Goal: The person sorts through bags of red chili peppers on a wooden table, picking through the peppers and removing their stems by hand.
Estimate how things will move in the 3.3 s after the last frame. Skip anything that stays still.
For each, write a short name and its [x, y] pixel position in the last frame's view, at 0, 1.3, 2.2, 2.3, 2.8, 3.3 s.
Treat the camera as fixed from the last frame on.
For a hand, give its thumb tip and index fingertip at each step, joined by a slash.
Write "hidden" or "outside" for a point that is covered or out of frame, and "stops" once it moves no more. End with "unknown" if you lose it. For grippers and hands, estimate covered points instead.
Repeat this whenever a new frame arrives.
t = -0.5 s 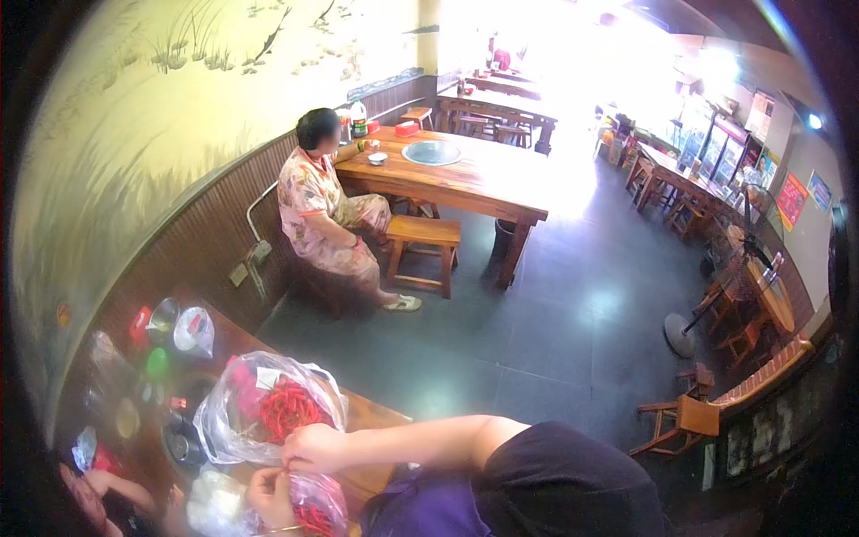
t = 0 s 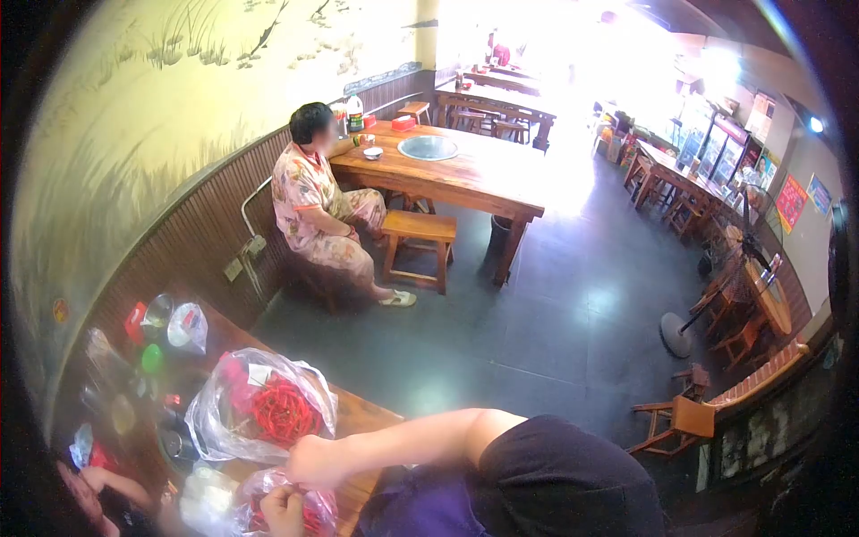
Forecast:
red chili pepper: hidden [268, 532] [275, 480] [275, 444] [267, 386] hidden
left hand: [293, 492]/[297, 485] outside/[266, 533] outside outside outside outside
right hand: [310, 484]/[310, 479] [261, 522]/[261, 527] [270, 473]/[263, 474] [269, 436]/[263, 434] [272, 383]/[268, 387] [251, 400]/[251, 397]

